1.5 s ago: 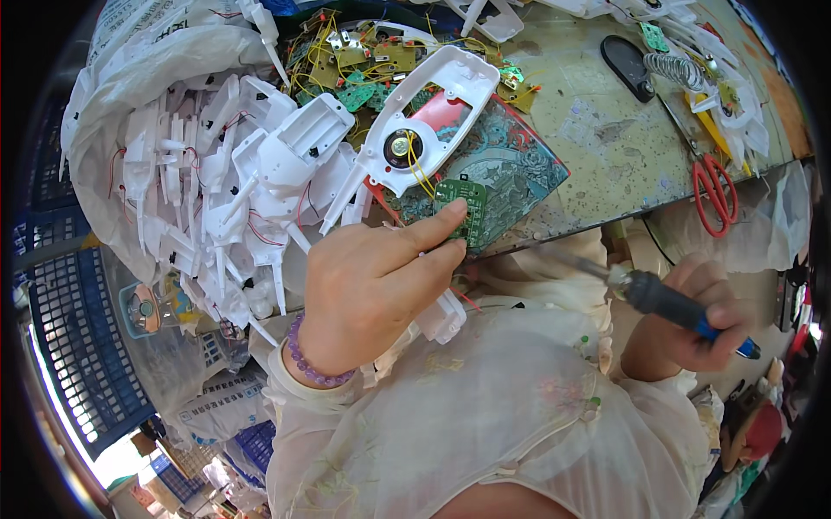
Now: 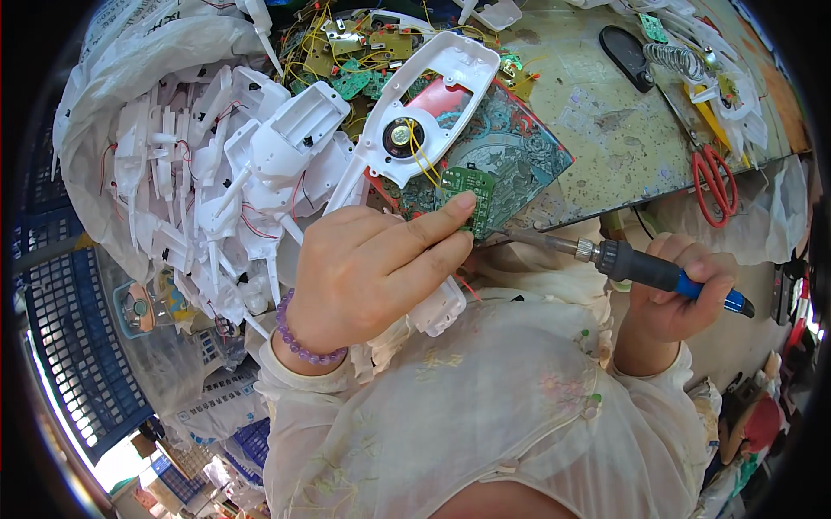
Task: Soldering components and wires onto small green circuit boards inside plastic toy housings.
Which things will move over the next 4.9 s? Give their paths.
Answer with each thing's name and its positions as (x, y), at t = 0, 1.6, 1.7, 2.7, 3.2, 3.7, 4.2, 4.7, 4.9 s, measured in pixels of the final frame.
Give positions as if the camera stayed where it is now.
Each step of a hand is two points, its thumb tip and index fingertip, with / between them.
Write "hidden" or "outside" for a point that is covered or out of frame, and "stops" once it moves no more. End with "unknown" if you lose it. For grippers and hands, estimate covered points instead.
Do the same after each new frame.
blue and black soldering iron: (621, 261) (598, 283) (595, 287) (594, 301) (661, 156) (568, 113) (522, 101) (525, 99) (515, 101)
white battery housing with wires: (432, 302) (439, 298) (438, 299) (438, 299) (438, 299) (436, 297) (434, 290) (409, 242) (462, 297)
right hand: (732, 288)/(694, 273) (694, 337)/(671, 302) (688, 345)/(669, 308) (673, 375)/(658, 334) (670, 296)/(693, 229) (532, 263)/(564, 210) (481, 239)/(496, 197) (501, 240)/(510, 181) (482, 233)/(501, 192)

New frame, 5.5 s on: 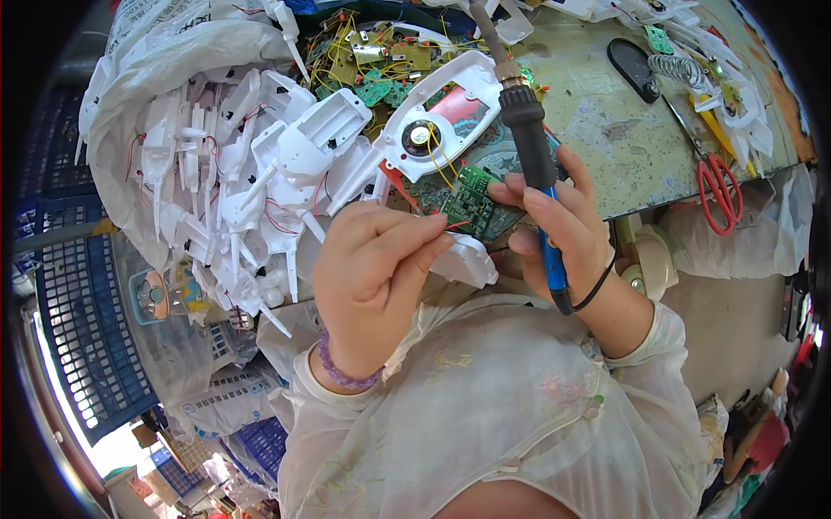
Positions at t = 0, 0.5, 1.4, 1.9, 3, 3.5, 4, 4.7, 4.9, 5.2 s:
blue and black soldering iron: (522, 113) (513, 113) (500, 113) (622, 194) (588, 258) (577, 284) (596, 292) (754, 152) (745, 105) (720, 86)
small green circuit board: (473, 200) (472, 203) (466, 203) (456, 206) (448, 207) (448, 206) (445, 211) (451, 209) (448, 209) (444, 210)
white battery housing with wires: (458, 259) (454, 266) (464, 274) (465, 276) (466, 268) (467, 269) (464, 277) (463, 281) stops
left hand: (439, 246)/(436, 222) (438, 243)/(439, 222) (437, 251)/(458, 222) (433, 259)/(451, 229) (431, 263)/(443, 227) stops
right hand: (492, 236)/(511, 193) (491, 238)/(508, 193) (494, 248)/(508, 194) (726, 308)/(694, 227) (703, 323)/(659, 273) (656, 355)/(642, 323) (671, 379)/(652, 331) (792, 222)/(778, 196) (787, 128)/(772, 123) (759, 83)/(749, 87)

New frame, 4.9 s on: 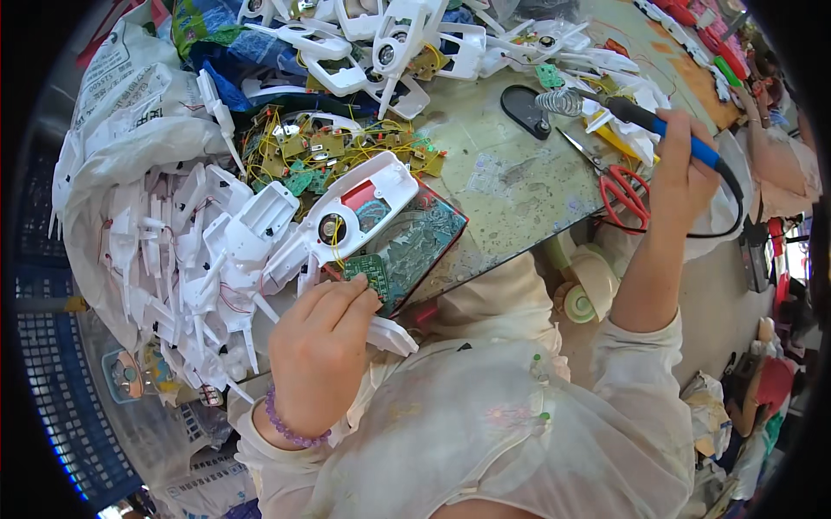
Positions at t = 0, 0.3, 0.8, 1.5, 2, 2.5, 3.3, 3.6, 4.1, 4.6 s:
blue and black soldering iron: (626, 110) (598, 104) (565, 101) stops
white toy housing with speaker: (348, 215) (348, 215) (348, 215) (341, 225) (311, 284) (390, 371) (358, 349) (338, 383) (303, 393) hidden
small green circuit board: (366, 276) (364, 278) (372, 275) (373, 275) (328, 330) (413, 387) (378, 371) hidden hidden hidden
white battery housing with wires: (387, 335) (385, 337) (391, 338) (390, 340) (399, 325) (412, 395) (371, 388) (367, 411) hidden hidden
left hand: (356, 325)/(366, 296) (361, 324)/(366, 297) (372, 315)/(378, 296) (373, 318)/(371, 299) (386, 344)/(410, 320) (361, 368)/(404, 340) (337, 380)/(336, 336) (333, 406)/(323, 364) (274, 402)/(276, 407) (132, 280)/(133, 287)
right hand: (676, 111)/(662, 114) (637, 83)/(632, 90) (483, 246)/(492, 215) (387, 201)/(400, 174) (372, 267)/(340, 233) (436, 380)/(415, 358) (402, 379)/(380, 396) (403, 434)/(375, 434) (392, 413)/(372, 414) (397, 400)/(377, 403)

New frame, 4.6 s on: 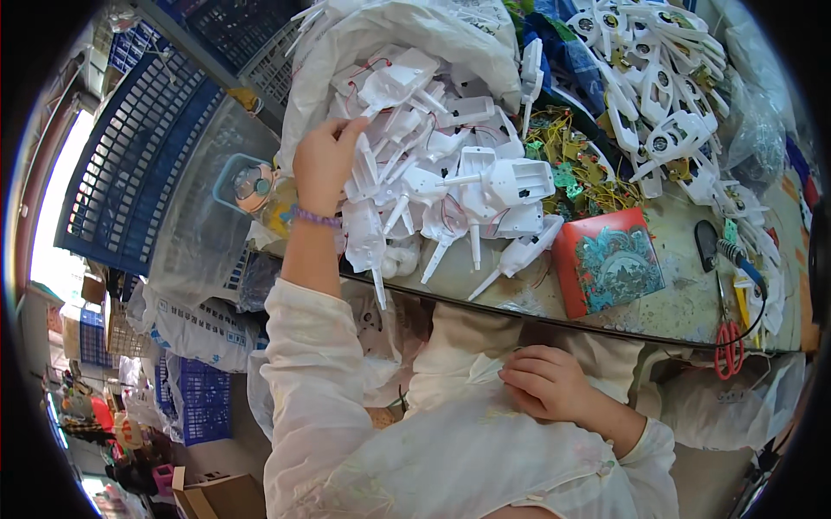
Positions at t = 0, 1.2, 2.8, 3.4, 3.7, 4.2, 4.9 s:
white toy housing with speaker: hidden (687, 140) (637, 235) (636, 240) (641, 243) (632, 239) (625, 235)
small green circuit board: hidden (694, 169) (608, 276) (624, 292) (611, 284) (611, 291) (617, 275)
white battery housing with wires: (395, 84) (562, 220) (565, 302) (564, 292) (561, 313) (564, 307) (570, 310)
left hand: (363, 120)/(346, 127) (553, 274)/(571, 249) (579, 299)/(589, 290) (552, 294)/(559, 279) (558, 297)/(561, 285) (565, 296)/(571, 285) (575, 285)/(580, 274)
right hand: (511, 384)/(504, 374) (574, 278)/(577, 264) (656, 227)/(658, 215) (641, 295)/(655, 270) (629, 286)/(636, 270) (624, 298)/(620, 271) (628, 281)/(641, 267)

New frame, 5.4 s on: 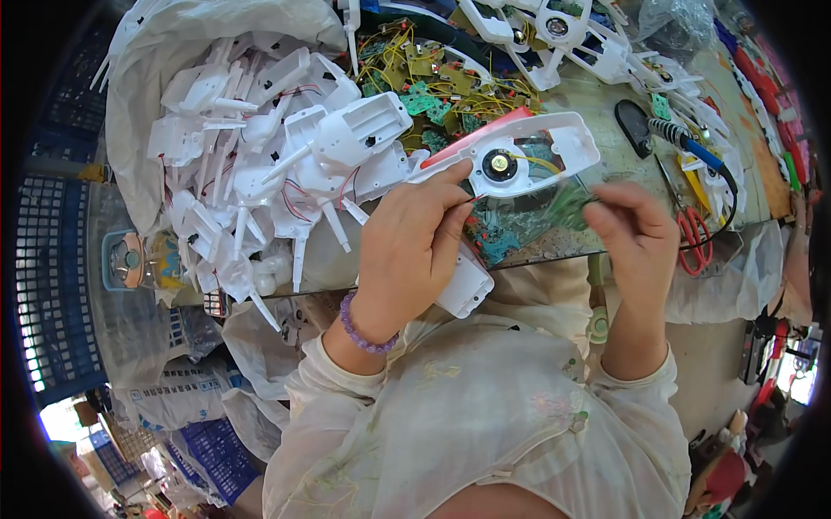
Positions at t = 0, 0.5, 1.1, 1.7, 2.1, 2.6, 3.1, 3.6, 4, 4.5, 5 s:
blue and black soldering iron: (677, 135) (677, 135) (677, 135) (677, 135) (677, 135) (677, 135) (677, 135) (677, 135) (677, 135) (680, 134) (670, 280)
white toy housing with speaker: (512, 158) (501, 146) (501, 146) (501, 146) (501, 146) (501, 146) (501, 146) (500, 137) (487, 136) stops
small green circuit board: (571, 208) (504, 207) (505, 207) (505, 207) (505, 207) (503, 207) (511, 203) stops
left hand: (463, 210)/(460, 200) (448, 243)/(446, 228) (460, 251)/(460, 240) (472, 260)/(472, 245) (451, 252)/(467, 216) (451, 242)/(449, 222) (472, 255)/(483, 234) (461, 243)/(478, 222) (468, 249)/(487, 228) stops
right hand: (593, 207)/(604, 186) (510, 230)/(514, 206) (495, 271)/(498, 261) (507, 249)/(517, 237) (523, 241)/(532, 231) (512, 226)/(541, 185) (519, 254)/(539, 221) (522, 218)/(531, 186) (640, 186)/(662, 176) (716, 141)/(718, 150) (728, 351)/(715, 328)

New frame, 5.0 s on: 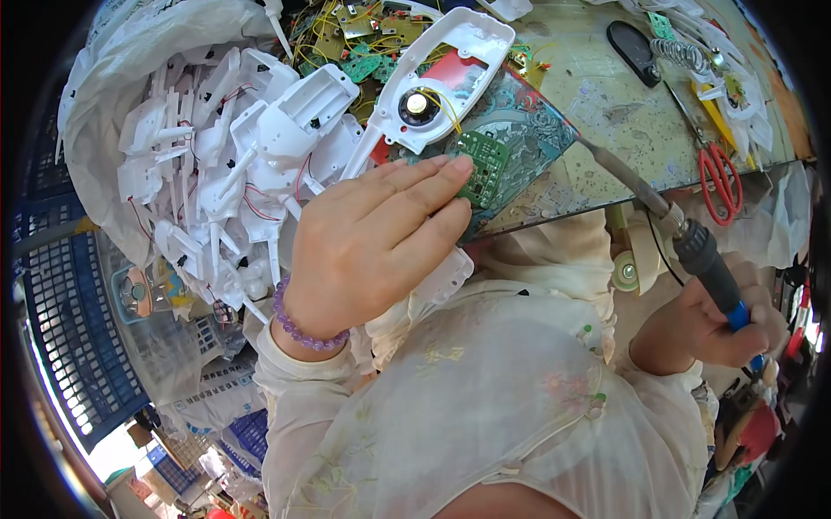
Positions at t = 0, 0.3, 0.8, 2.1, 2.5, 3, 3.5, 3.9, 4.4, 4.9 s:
blue and black soldering iron: (697, 249) (657, 275) (613, 282) (600, 277) (632, 256) (560, 63) (524, 47) (529, 50) (520, 48) (518, 46)
white battery housing with wires: (443, 272) (444, 273) (445, 274) (447, 274) (449, 272) (447, 277) (452, 263) (443, 260) (426, 259) (441, 273)
left hand: (434, 227)/(448, 202) (439, 229)/(447, 205) (444, 217)/(448, 204) (438, 216)/(451, 205) (441, 223)/(451, 204) (443, 224)/(451, 200) (455, 231)/(454, 203) (445, 211)/(431, 182) (403, 220)/(396, 206) (433, 237)/(438, 212)
right hand: (761, 346)/(750, 315) (728, 389)/(727, 323) (679, 396)/(685, 326) (672, 371)/(670, 319) (690, 365)/(688, 316) (543, 231)/(564, 182) (497, 213)/(519, 151) (498, 216)/(522, 152) (493, 211)/(512, 149) (487, 212)/(513, 152)

